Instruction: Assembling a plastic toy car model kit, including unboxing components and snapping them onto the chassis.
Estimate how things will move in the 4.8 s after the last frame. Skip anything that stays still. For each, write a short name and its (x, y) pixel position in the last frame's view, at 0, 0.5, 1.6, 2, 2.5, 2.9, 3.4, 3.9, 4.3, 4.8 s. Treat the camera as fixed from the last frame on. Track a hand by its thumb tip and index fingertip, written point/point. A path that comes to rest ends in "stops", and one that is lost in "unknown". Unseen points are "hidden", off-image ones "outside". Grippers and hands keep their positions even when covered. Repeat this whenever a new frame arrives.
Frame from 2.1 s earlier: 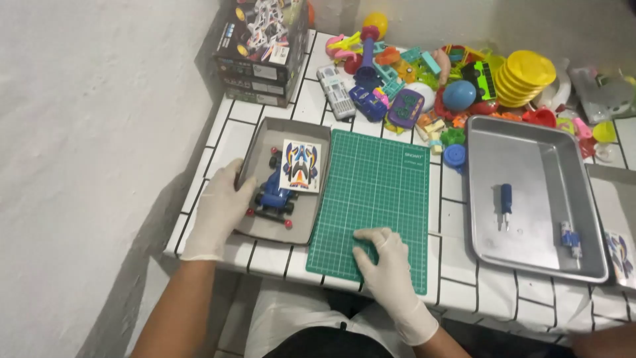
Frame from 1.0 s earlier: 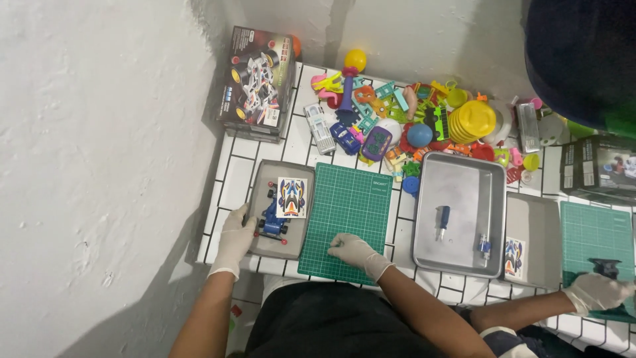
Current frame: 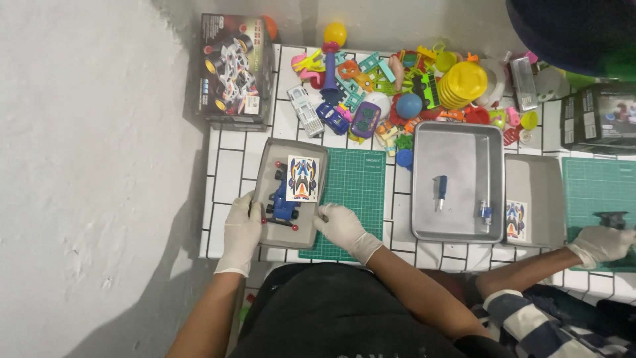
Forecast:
open cardboard box with blue toy car and sticker sheet: (290, 194) (377, 216) (502, 329) outside outside outside outside outside outside outside
left hand: (257, 200)/(253, 194) (341, 226)/(336, 215) (492, 303)/(513, 273) outside outside outside outside outside outside outside
right hand: (314, 219)/(322, 224) (406, 248)/(411, 253) outside outside outside outside outside outside outside outside

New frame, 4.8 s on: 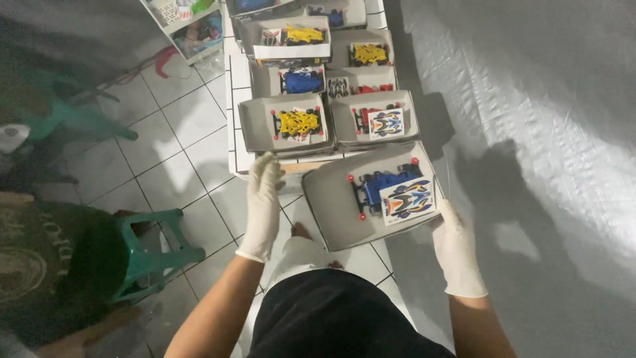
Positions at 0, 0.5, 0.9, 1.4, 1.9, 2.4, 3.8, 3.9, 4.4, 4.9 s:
open cardboard box with blue toy car and sticker sheet: (376, 195) (377, 117) (380, 96) (387, 52) (373, 73) (366, 76) (372, 85) (372, 85) hidden hidden
left hand: (272, 161)/(272, 153) (329, 132)/(324, 121) (334, 110)/(330, 99) (354, 60)/(348, 55) (344, 85)/(338, 87) (347, 86)/(341, 94) (328, 248)/(304, 234) (316, 289)/(289, 273) outside outside
right hand: (436, 197)/(433, 191) (431, 127)/(428, 127) (419, 106)/(425, 106) (427, 74)/(430, 72) (411, 82)/(413, 81) (401, 81)/(403, 85) (338, 201)/(309, 204) (333, 246)/(299, 245) outside outside

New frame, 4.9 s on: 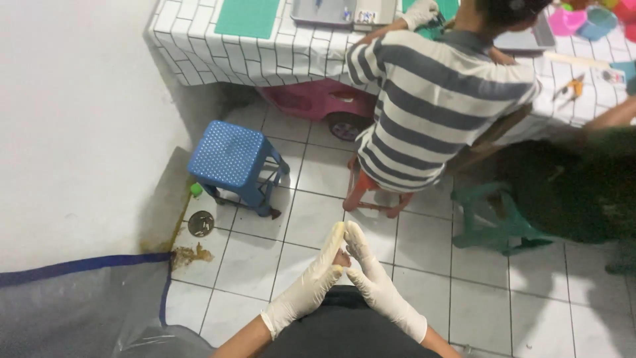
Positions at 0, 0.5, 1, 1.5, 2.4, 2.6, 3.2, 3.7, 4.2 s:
kit box lid printed with a white race car: hidden hidden hidden outside outside outside outside outside (210, 2)
left hand: (339, 267)/(340, 227) (301, 135)/(297, 123) (231, 43)/(247, 48) outside outside outside outside outside outside
right hand: (348, 268)/(353, 226) (302, 144)/(301, 120) (250, 57)/(257, 44) outside outside outside outside outside outside

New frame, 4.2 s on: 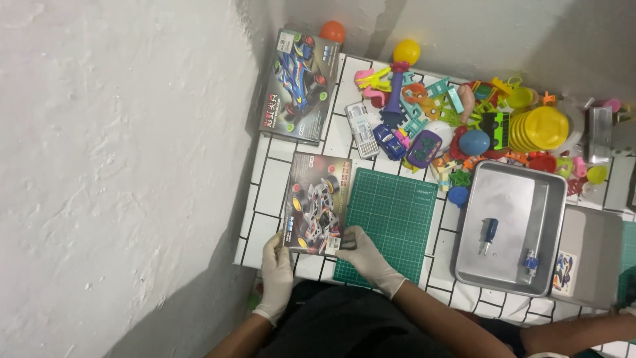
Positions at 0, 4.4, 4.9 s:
left hand: (284, 248)/(280, 233) (289, 240)/(278, 214) (291, 243)/(284, 218)

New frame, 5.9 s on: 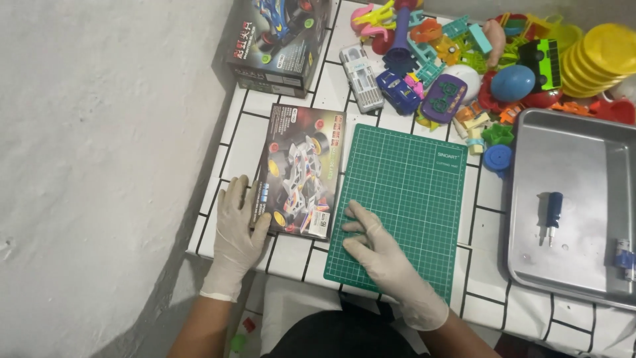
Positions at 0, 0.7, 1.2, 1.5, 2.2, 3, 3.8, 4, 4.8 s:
kit box lid printed with a white race car: (300, 170) (304, 176) (306, 178) (308, 178) (306, 176) (264, 160) (260, 170) (265, 173) (288, 181)
grey cardboard kit box base: hidden hidden hidden hidden hidden (325, 196) (563, 174) (597, 172) (602, 144)
black chassis and yellow car kit parts: hidden hidden hidden hidden hidden (324, 212) (551, 190) (593, 188) (560, 172)
left hand: (267, 212)/(255, 184) (278, 222)/(253, 185) (293, 254)/(265, 184) (282, 243)/(274, 188) (287, 240)/(272, 195) (280, 231)/(248, 199) (271, 236)/(253, 219) (278, 235)/(277, 230) (282, 242)/(293, 265)
right hand: (349, 241)/(349, 203) (345, 234)/(348, 199) (344, 233)/(352, 196) (348, 237)/(359, 197) (350, 244)/(358, 200) (351, 229)/(371, 189) (631, 226)/(635, 185) outside (618, 184)/outside

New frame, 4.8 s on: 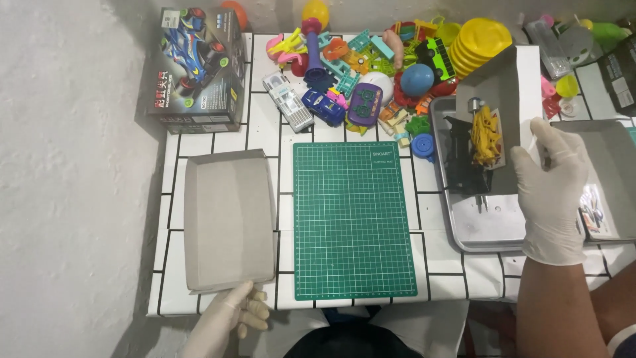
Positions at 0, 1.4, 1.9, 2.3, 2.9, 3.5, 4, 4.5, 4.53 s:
kit box lid printed with a white race car: (230, 221) (230, 221) (230, 221) (234, 223) (239, 226) (240, 209) (238, 209) (218, 211) (214, 210)
grey cardboard kit box base: (497, 119) (538, 151) (344, 182) (233, 222) (234, 223) (235, 207) (234, 206) (216, 208) (212, 206)
left hand: (248, 279)/(266, 299) (274, 279)/(278, 271) (295, 299)/(257, 240) (206, 303)/(185, 270) (204, 287)/(195, 257) (211, 272)/(194, 249) (201, 274)/(195, 248) (192, 270)/(174, 255) (190, 271)/(170, 255)
right hand: (518, 149)/(533, 123) (529, 160)/(559, 144) (389, 233)/(400, 199) (277, 305)/(287, 226) (281, 288)/(279, 231) (281, 270)/(276, 229) (277, 276)/(275, 235) (266, 271)/(250, 239) (264, 272)/(246, 239)

